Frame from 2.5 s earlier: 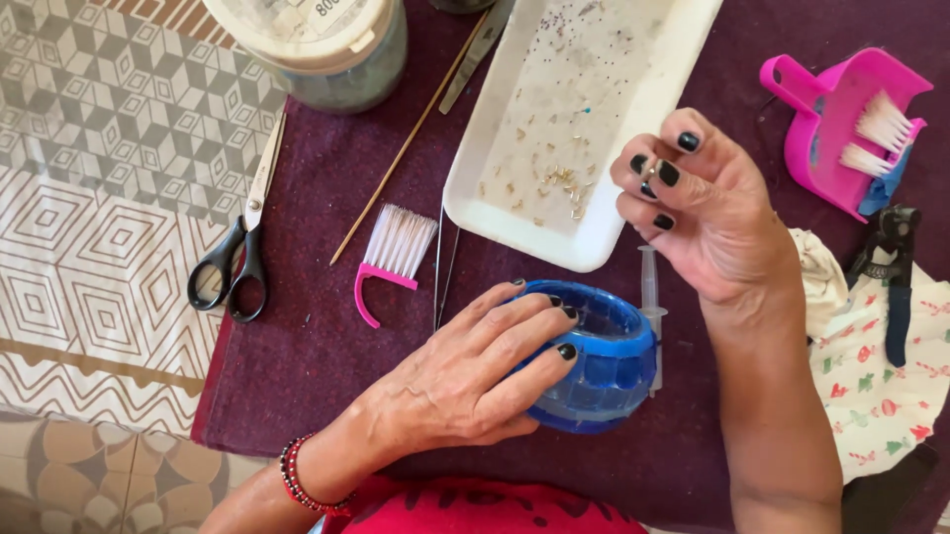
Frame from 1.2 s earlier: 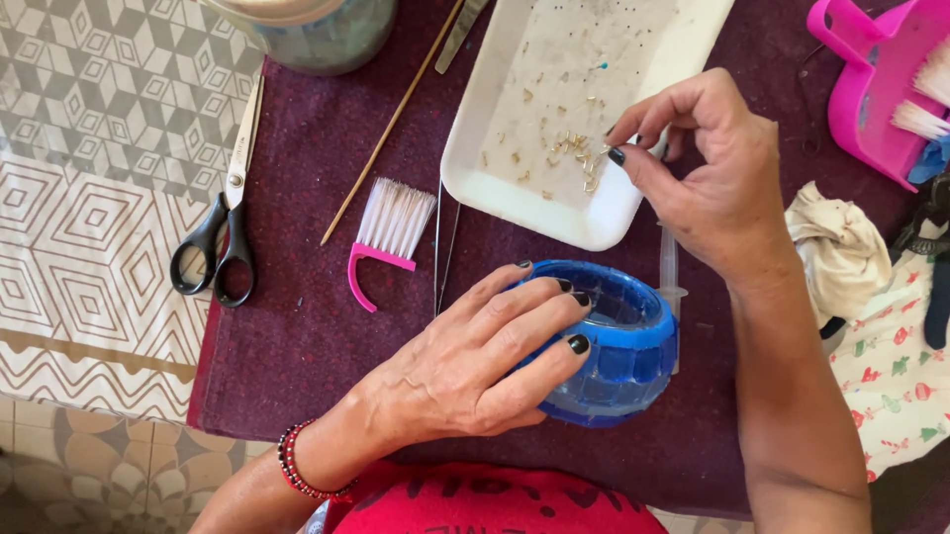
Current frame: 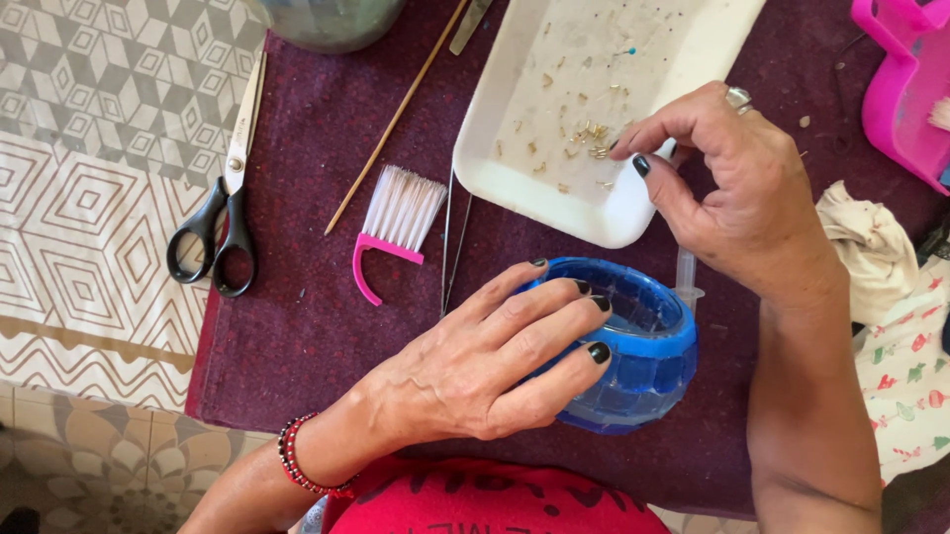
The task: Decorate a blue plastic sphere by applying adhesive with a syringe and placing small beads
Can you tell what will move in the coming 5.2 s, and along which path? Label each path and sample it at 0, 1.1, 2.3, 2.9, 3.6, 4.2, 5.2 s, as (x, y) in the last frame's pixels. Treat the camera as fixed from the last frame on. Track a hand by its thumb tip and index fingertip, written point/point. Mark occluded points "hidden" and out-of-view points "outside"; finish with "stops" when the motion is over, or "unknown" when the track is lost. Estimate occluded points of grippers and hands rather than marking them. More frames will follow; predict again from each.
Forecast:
small gold bead: hidden hidden (720, 215) (652, 383) (642, 370) hidden hidden
left hand: (565, 369)/(593, 358) (569, 372)/(596, 361) (575, 424)/(591, 345) (581, 400)/(580, 333) (567, 381)/(577, 334) (565, 381)/(578, 333) (574, 390)/(578, 330)
right hand: (650, 156)/(636, 147) (591, 152)/(607, 147) (737, 219)/(813, 212) (677, 386)/(736, 429) (663, 379)/(723, 458) (653, 447)/(692, 470) (698, 506)/(712, 454)

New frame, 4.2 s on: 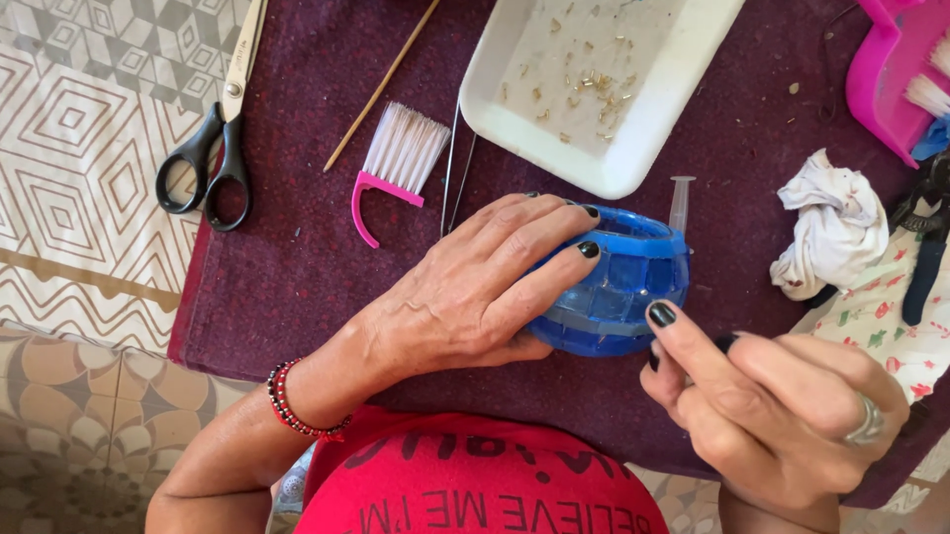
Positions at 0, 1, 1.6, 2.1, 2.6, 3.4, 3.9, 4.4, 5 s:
blue faceted plastic sphere: (607, 280) (611, 281) (605, 276) (600, 275) (617, 296) (611, 288) (606, 280) (621, 294) (624, 299)
left hand: (565, 316)/(585, 256) (574, 322)/(586, 251) (560, 320)/(571, 229) (566, 338)/(557, 276) (573, 372)/(532, 226) (572, 337)/(545, 213) (569, 327)/(546, 217) (575, 358)/(516, 216) (568, 358)/(546, 226)
right hand: (656, 360)/(689, 385) (693, 422)/(705, 378) (787, 436)/(792, 310) (594, 338)/(656, 212) (612, 385)/(696, 232) (612, 381)/(753, 199) (596, 344)/(684, 225) (616, 388)/(707, 236) (654, 394)/(722, 222)

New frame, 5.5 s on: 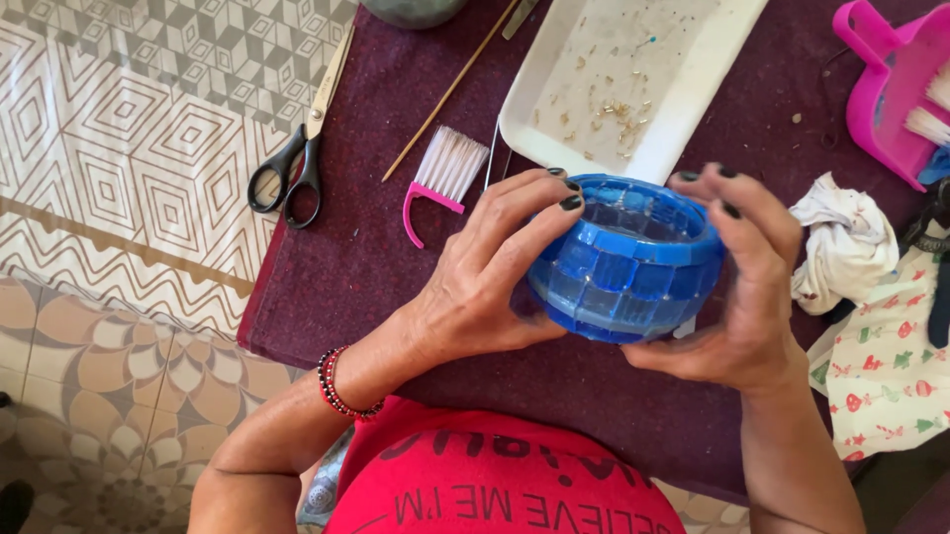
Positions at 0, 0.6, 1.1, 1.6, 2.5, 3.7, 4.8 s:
blue faceted plastic sphere: (625, 260) (622, 276) (610, 269) stops
clear plastic syringe: (686, 323) (686, 323) (686, 323) (723, 272) (685, 240) (655, 252) (649, 263)
left hand: (587, 300)/(572, 210) (592, 325)/(594, 224) (572, 317)/(589, 220) (577, 316)/(596, 234) (572, 302)/(606, 236) stops
right hand: (619, 346)/(716, 212) (611, 339)/(677, 236) (670, 308)/(720, 227) (710, 289)/(717, 241) (839, 227)/(859, 273) (795, 257)/(812, 295) (754, 321)/(813, 314)

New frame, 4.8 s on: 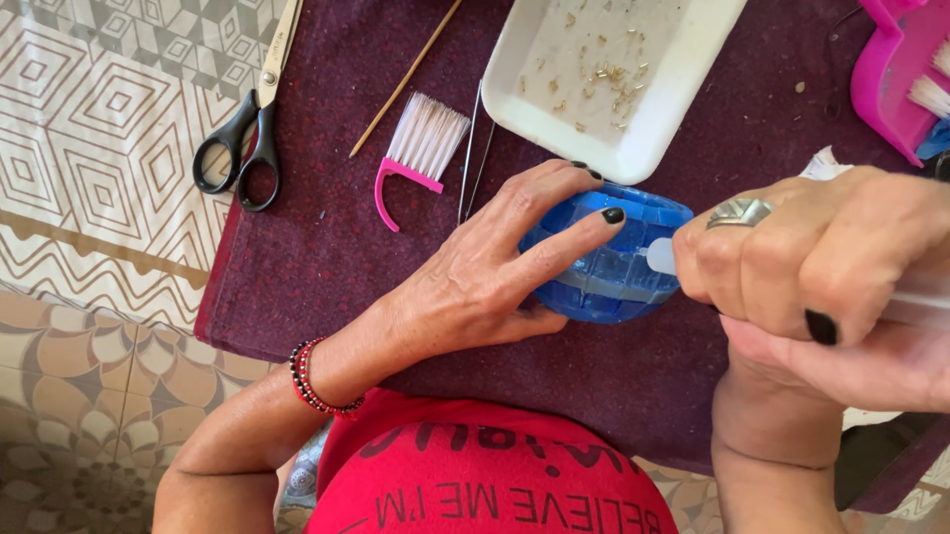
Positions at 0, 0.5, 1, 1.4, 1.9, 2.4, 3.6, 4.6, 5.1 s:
clear plastic syringe: (671, 257) (773, 258) (788, 219) (782, 182) (712, 206) stops
left hand: (570, 287)/(608, 221) (568, 287)/(606, 222) (570, 298)/(602, 229) (576, 299)/(606, 233) (579, 292)/(605, 223) (570, 289)/(604, 227) (563, 309)/(601, 234) stops
right hand: (791, 324)/(848, 311) (872, 305)/outside (937, 197)/(928, 254) (777, 154)/(759, 124) (737, 150)/(767, 100) (692, 33)/outside (718, 66)/outside (723, 65)/outside (732, 72)/(669, 7)

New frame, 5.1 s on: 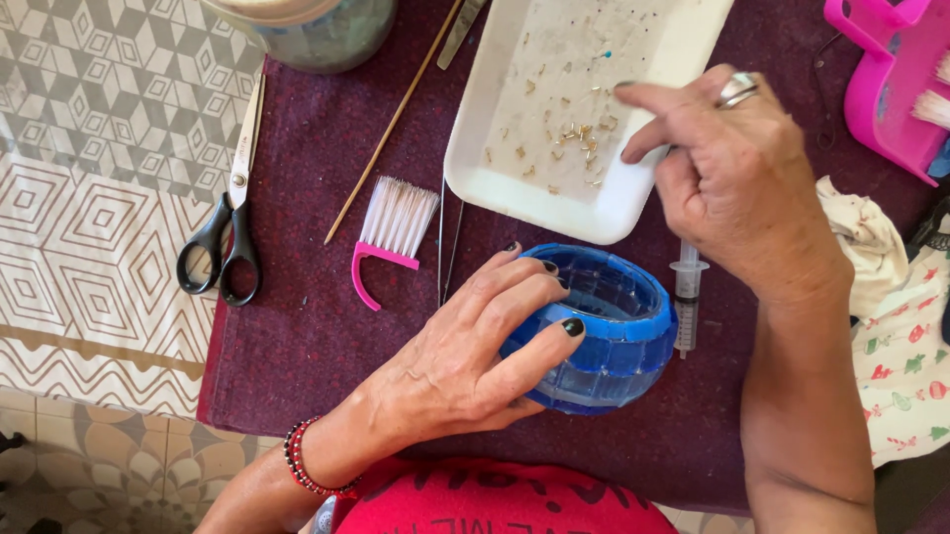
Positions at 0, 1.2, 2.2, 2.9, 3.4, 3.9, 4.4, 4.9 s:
right hand: (695, 147)/(620, 92) (680, 155)/(612, 105) (600, 166)/(533, 123) (636, 132)/(611, 63) (637, 140)/(597, 65) (650, 134)/(607, 60) (656, 118)/(647, 34) (612, 113)/(616, 43)

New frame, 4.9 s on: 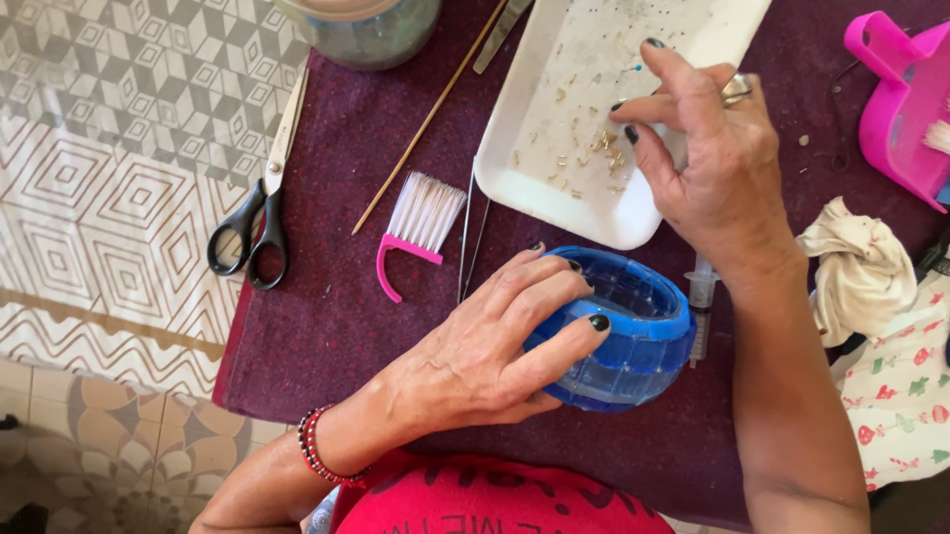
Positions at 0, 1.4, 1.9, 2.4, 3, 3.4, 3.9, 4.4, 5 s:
left hand: (567, 388)/(592, 329) (562, 388)/(592, 328) (560, 390)/(591, 328) (557, 383)/(592, 329) (574, 373)/(591, 318) (571, 387)/(571, 287) stops
right hand: (640, 120)/(651, 53) (668, 137)/(641, 59) (681, 118)/(691, 40) (625, 113)/(662, 47) (642, 108)/(638, 105) (689, 118)/(687, 156) (662, 335)/(727, 362) (644, 344)/(708, 397) (648, 348)/(699, 413)

